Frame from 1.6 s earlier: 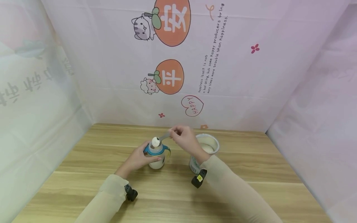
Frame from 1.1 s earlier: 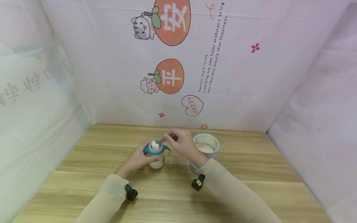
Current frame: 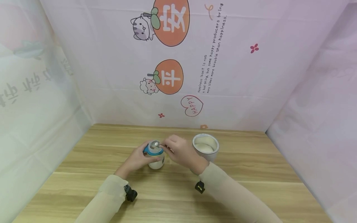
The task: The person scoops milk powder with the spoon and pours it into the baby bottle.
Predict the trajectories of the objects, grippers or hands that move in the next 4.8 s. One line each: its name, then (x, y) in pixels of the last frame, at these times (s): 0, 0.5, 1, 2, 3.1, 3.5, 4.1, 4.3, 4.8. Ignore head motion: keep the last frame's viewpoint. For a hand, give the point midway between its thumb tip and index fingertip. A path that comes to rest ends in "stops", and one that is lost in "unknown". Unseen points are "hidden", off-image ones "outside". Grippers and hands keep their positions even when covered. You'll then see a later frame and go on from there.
metal measuring spoon: (160, 145) (159, 146) (161, 145) (161, 144) (164, 140) (167, 139) (181, 135) (186, 135) (198, 134)
left hand: (162, 149) (161, 149) (162, 150) (162, 150) (162, 150) (162, 147) (165, 143) (167, 142) (173, 140)
right hand: (165, 147) (165, 148) (166, 147) (167, 144) (174, 137) (178, 136) (194, 133) (199, 132) (211, 131)

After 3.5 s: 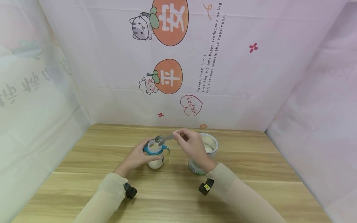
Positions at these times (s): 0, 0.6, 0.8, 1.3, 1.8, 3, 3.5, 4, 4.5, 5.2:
metal measuring spoon: (166, 138) (181, 135) (185, 134) (197, 134) (207, 135) (211, 139) (210, 141) (209, 143) (208, 145) (207, 149)
left hand: (161, 147) (165, 143) (167, 141) (172, 140) (183, 140) (206, 147) stops
right hand: (177, 135) (193, 132) (199, 132) (210, 131) (220, 133) (222, 135) (218, 137) (215, 139) (213, 142) (211, 149)

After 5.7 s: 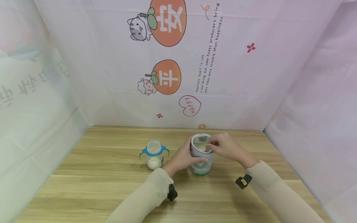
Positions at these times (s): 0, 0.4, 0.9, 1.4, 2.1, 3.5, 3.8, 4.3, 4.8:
metal measuring spoon: (207, 148) (207, 146) (209, 144) (210, 143) (212, 142) (212, 140) (212, 139) (210, 137) (207, 135)
right hand: (210, 147) (212, 141) (219, 138) (219, 136) (222, 136) (223, 133) (224, 133) (223, 131) (220, 129)

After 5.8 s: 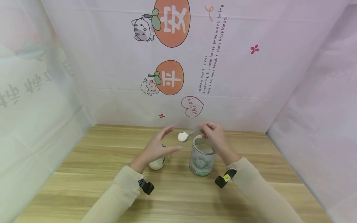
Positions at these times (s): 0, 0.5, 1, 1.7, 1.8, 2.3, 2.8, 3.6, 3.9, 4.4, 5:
metal measuring spoon: (190, 134) (180, 134) (172, 135) (165, 137) (165, 137) (162, 139) (161, 142) (160, 146) stops
left hand: (180, 136) (167, 137) (159, 145) (160, 150) stops
right hand: (202, 127) (192, 127) (185, 128) (177, 130) (176, 130) (173, 132) (169, 136) (164, 146) (164, 147) (165, 150) (166, 151)

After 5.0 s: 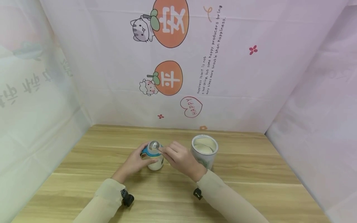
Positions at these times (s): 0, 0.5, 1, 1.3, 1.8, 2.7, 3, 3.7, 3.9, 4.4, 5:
metal measuring spoon: (159, 147) (159, 147) (160, 143) (161, 141) (162, 139) (167, 138) (175, 136) (190, 135) (195, 135) (207, 137) (213, 140)
right hand: (164, 152) (165, 150) (167, 142) (170, 138) (174, 134) (179, 132) (186, 130) (203, 129) (209, 129) (220, 132) (226, 135)

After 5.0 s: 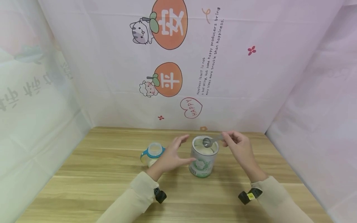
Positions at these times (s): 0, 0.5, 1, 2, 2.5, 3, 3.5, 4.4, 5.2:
metal measuring spoon: (214, 140) (214, 143) (212, 144) (205, 149) (203, 150) (203, 147) (208, 146) (213, 143) (213, 143)
left hand: (196, 147) (204, 150) (208, 149) stops
right hand: (226, 135) (224, 138) (219, 140) (209, 146) (205, 149) (207, 142) (216, 138) (225, 137) (224, 138)

